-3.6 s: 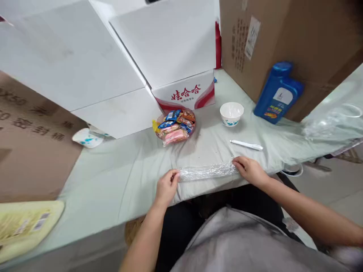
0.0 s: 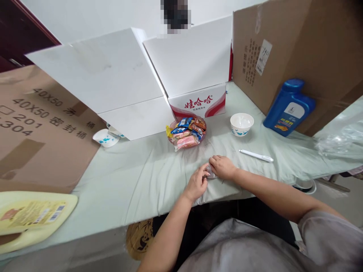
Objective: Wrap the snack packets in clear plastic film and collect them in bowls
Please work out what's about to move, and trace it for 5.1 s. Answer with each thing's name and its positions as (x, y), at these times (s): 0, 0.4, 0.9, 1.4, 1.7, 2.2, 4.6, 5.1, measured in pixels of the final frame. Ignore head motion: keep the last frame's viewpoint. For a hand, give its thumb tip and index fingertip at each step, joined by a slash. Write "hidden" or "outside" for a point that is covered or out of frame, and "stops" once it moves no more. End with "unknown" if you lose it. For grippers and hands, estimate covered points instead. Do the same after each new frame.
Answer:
clear plastic film: (210, 172) (206, 166) (233, 119) hidden hidden hidden hidden hidden
paper bowl with teal pattern: (242, 124) (242, 124) (242, 124) (244, 122) (234, 94) stops
red basket of snack packets: (187, 132) (187, 132) (187, 132) (187, 132) (187, 132) (201, 134) (249, 109) (249, 109)
white square bowl: hidden hidden hidden hidden hidden hidden (105, 131) (116, 133)
left hand: (204, 179)/(210, 165) (206, 175)/(208, 171) (201, 172)/(203, 170) (201, 173)/(204, 171) (200, 172)/(204, 172) (201, 173)/(204, 173) (125, 136)/(126, 134) (120, 137)/(113, 137)
right hand: (210, 165)/(211, 164) (210, 180)/(204, 169) (238, 125)/(229, 123) (246, 126)/(245, 128) (225, 122)/(220, 116) (216, 140)/(217, 139) unknown

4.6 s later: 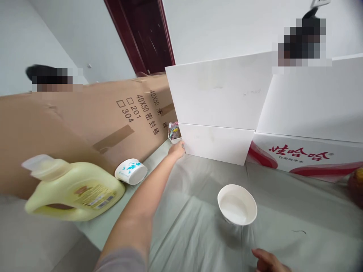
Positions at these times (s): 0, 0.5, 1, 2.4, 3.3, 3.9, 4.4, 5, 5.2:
white square bowl: (175, 138) (179, 140) (174, 156) (212, 230) (206, 205) (207, 210) (218, 213) (241, 192) (248, 196)
bunch of pink and teal snack packets: (174, 130) (172, 133) (166, 145) (226, 212) (158, 211) (153, 218) stops
green-edged cracker packet: hidden hidden (174, 151) (219, 233) (213, 202) (216, 213) (215, 213) (190, 219) (195, 217)
film-wrapped orange snack packet: hidden hidden hidden hidden (198, 196) (203, 198) (207, 199) (197, 205) (193, 207)
left hand: (188, 150)/(188, 148) (180, 146)/(175, 142) (170, 165)/(165, 161) (229, 228)/(221, 189) (164, 216)/(157, 201) (218, 212)/(202, 189) (216, 218)/(207, 197) (192, 232)/(185, 207) (194, 232)/(189, 207)

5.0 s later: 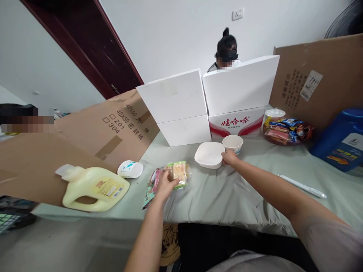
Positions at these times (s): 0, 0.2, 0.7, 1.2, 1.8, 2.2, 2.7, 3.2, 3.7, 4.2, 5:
white square bowl: (209, 155) (211, 154) (216, 151) stops
green-edged cracker packet: (179, 173) (183, 175) (227, 176) (239, 188) (239, 188) (246, 189) (241, 189) (240, 193) (242, 194) (249, 192) (240, 193)
clear plastic film: hidden hidden (225, 177) (240, 186) (240, 186) (238, 184) (241, 187) (234, 184) (234, 188) (248, 199) (236, 205)
film-wrapped orange snack packet: (181, 167) (180, 168) (176, 173) stops
white pen-shaped cutter: (302, 186) (302, 186) (290, 179) (297, 183) (312, 190) stops
left hand: (181, 178)/(175, 170) (185, 183)/(178, 173) (225, 185)/(226, 177) (238, 194)/(234, 187) (230, 186)/(229, 188) (207, 190)/(203, 190) (232, 191)/(232, 188) (216, 173)/(216, 176) (228, 193)/(227, 190) (250, 229)/(254, 231) (233, 202)/(231, 186)
right hand: (218, 155)/(219, 156) (222, 158)/(224, 161) (290, 185)/(286, 178) (256, 194)/(247, 190) (245, 193)/(244, 180) (277, 182)/(273, 179) (247, 195)/(245, 180) (251, 185)/(247, 183) (254, 185)/(253, 187) (266, 202)/(265, 202) (245, 199)/(243, 181)

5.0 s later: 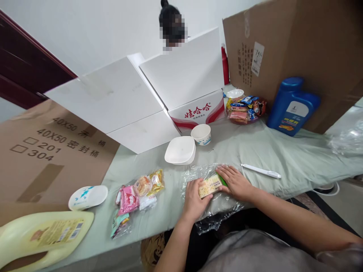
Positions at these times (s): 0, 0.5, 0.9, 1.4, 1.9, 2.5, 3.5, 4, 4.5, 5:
green-edged cracker packet: (211, 185) (185, 162) (180, 150) stops
clear plastic film: (211, 196) (203, 196) (203, 197) (213, 194) (211, 184) (210, 182) (211, 178) (209, 181) (209, 185) (209, 179)
left hand: (209, 194)/(204, 179) (180, 167)/(181, 161) (187, 164)/(187, 157) (205, 174)/(204, 169) (208, 211)/(206, 202) (187, 194)/(187, 195) (196, 183)/(197, 177) (207, 189)/(201, 174) (187, 212)/(190, 211) (184, 184)/(185, 183)
right hand: (217, 188)/(214, 171) (217, 199)/(213, 175) (217, 198)/(213, 175) (220, 193)/(219, 172) (229, 177)/(227, 170) (238, 177)/(234, 176) (225, 165)/(224, 159) (218, 182)/(214, 169) (240, 192)/(236, 191) (232, 167)/(230, 165)

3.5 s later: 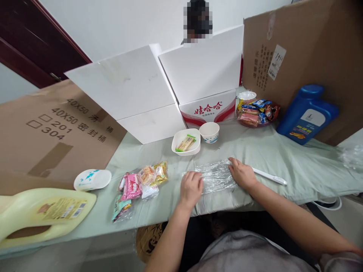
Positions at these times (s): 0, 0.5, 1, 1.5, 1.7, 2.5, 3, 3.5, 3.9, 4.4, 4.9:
clear plastic film: (214, 177) (212, 180) (213, 183) (213, 178) (213, 178) (225, 195) (231, 187) (230, 187) (230, 183) (228, 184) (222, 176)
left hand: (200, 180)/(201, 174) (209, 188)/(205, 171) (188, 207)/(191, 207) (187, 179)/(188, 179) (188, 177)/(187, 178) (215, 189)/(215, 185) (220, 202)/(232, 206) (219, 189)/(225, 188) (224, 185)/(224, 184) (226, 187)/(227, 188) (216, 184)/(224, 184)
right hand: (230, 166)/(229, 160) (221, 182)/(218, 168) (244, 194)/(239, 192) (237, 169)/(234, 166) (237, 168)/(235, 166) (253, 207)/(245, 207) (231, 179)/(228, 181) (225, 172)/(224, 170) (233, 166)/(231, 163) (235, 203)/(231, 203) (224, 171)/(224, 171)

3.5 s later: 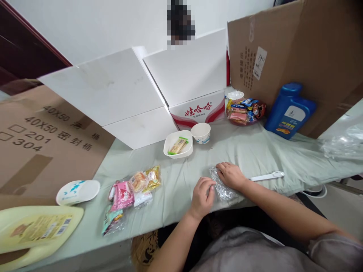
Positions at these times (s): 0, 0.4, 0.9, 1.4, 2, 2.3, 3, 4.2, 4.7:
clear plastic film: (223, 185) (223, 182) (221, 183) (216, 175) (213, 172) (208, 135) hidden hidden hidden
film-wrapped orange snack packet: (138, 182) (138, 182) (138, 182) (138, 182) (138, 182) (138, 182) (138, 181) (211, 176) (213, 177)
white pen-shaped cutter: (267, 176) (267, 176) (267, 176) (267, 176) (267, 176) (267, 176) (267, 176) (248, 170) (256, 175)
left hand: (212, 188)/(219, 187) (218, 184)/(218, 183) (220, 186)/(221, 187) (210, 184)/(218, 183) (209, 180)/(214, 174) (207, 177)/(210, 173) (160, 180)/(160, 174) (209, 180)/(206, 174) (205, 181)/(206, 175)
right hand: (218, 171)/(217, 169) (225, 165)/(224, 162) (229, 201)/(225, 202) (218, 170)/(218, 170) (223, 179)/(217, 177) (215, 142)/(208, 143) unknown

